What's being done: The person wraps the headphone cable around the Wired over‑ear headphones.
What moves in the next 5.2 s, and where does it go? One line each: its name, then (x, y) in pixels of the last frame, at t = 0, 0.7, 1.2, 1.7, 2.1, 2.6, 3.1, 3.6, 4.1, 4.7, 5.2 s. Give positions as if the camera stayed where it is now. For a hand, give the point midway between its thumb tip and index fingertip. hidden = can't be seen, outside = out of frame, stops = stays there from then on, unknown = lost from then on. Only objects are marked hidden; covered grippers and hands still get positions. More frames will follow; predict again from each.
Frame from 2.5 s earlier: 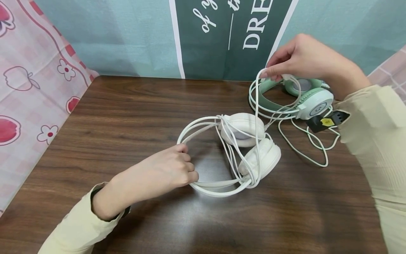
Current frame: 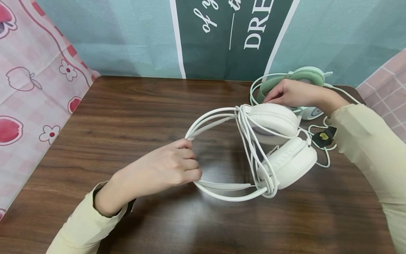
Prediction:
white wired over-ear headphones: (259, 150) (254, 146) (248, 136) (234, 120) (224, 105) (213, 97) (211, 95) (210, 96) (212, 99) (217, 105) (218, 109)
left hand: (192, 172) (187, 170) (184, 163) (179, 151) (171, 139) (163, 130) (167, 126) (167, 125) (171, 126) (175, 129) (176, 132)
right hand: (270, 107) (281, 108) (294, 114) (286, 121) (283, 125) (275, 125) (264, 135) (260, 136) (261, 116) (257, 112) (257, 108)

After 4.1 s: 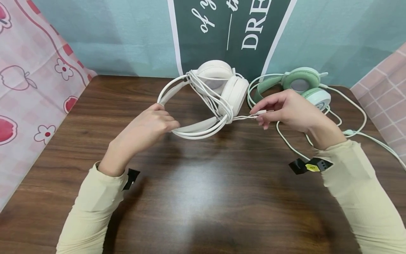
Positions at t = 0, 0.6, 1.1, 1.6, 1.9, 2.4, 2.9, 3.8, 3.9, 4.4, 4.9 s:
white wired over-ear headphones: (211, 99) (215, 105) (216, 109) (218, 113) (219, 116) (217, 118) (214, 119) (212, 120) (212, 119) (212, 118) (212, 108)
left hand: (169, 126) (174, 129) (175, 132) (178, 133) (180, 136) (180, 138) (181, 139) (171, 140) (174, 144) (175, 137) (178, 122)
right hand: (259, 116) (254, 112) (255, 108) (254, 104) (253, 111) (251, 113) (247, 115) (245, 116) (245, 116) (244, 115) (243, 107)

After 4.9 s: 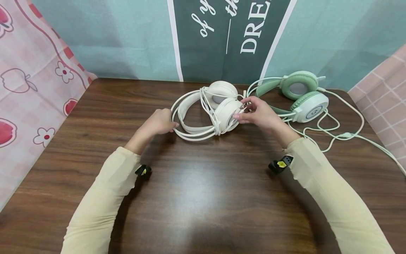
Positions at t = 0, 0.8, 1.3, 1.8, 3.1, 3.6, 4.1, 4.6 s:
white wired over-ear headphones: (211, 110) (210, 95) stops
left hand: (177, 125) (178, 101) (178, 101) (177, 100) (226, 126) (229, 133) stops
right hand: (242, 110) (238, 95) (240, 97) (254, 107) (326, 93) (319, 94) (316, 98) (322, 104)

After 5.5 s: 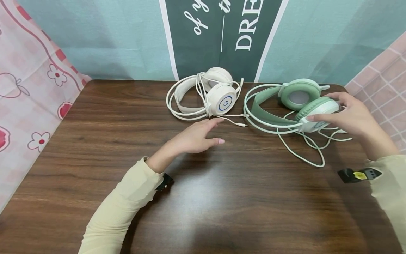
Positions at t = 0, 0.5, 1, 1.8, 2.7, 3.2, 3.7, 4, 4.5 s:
mint green wired over-ear headphones: (293, 107) (292, 107) (270, 118) (260, 126) (252, 127) (249, 125) (247, 123) stops
left hand: (228, 130) (227, 113) (217, 117) (217, 136) (208, 138) (198, 133) (199, 133) (198, 137) (194, 130)
right hand: (324, 107) (328, 111) (308, 118) (297, 126) (288, 127) (284, 128) (283, 127) (280, 128) (279, 126)

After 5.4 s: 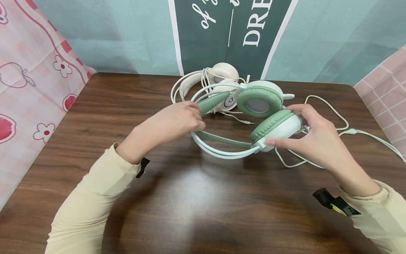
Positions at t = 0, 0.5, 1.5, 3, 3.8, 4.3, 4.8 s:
mint green wired over-ear headphones: (248, 120) (245, 117) (224, 108) (216, 110) (205, 107) (202, 107) (199, 108)
left hand: (195, 126) (190, 122) (173, 120) (158, 124) (147, 123) (144, 124) (143, 126)
right hand: (284, 125) (284, 124) (321, 125) (326, 144) (347, 129) (350, 134) (351, 128)

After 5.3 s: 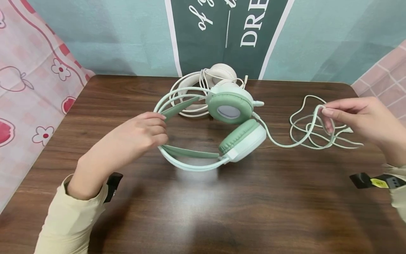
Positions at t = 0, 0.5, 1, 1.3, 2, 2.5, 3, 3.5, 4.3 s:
mint green wired over-ear headphones: (214, 127) (229, 141) (246, 153) (252, 157) (257, 161) (257, 157) (240, 140) (235, 138) (215, 121)
left hand: (159, 138) (172, 148) (190, 155) (194, 158) (196, 159) (190, 157) (176, 149) (172, 146) (158, 137)
right hand: (331, 114) (316, 104) (293, 106) (286, 99) (274, 105) (282, 108) (300, 113) (300, 122) (313, 129)

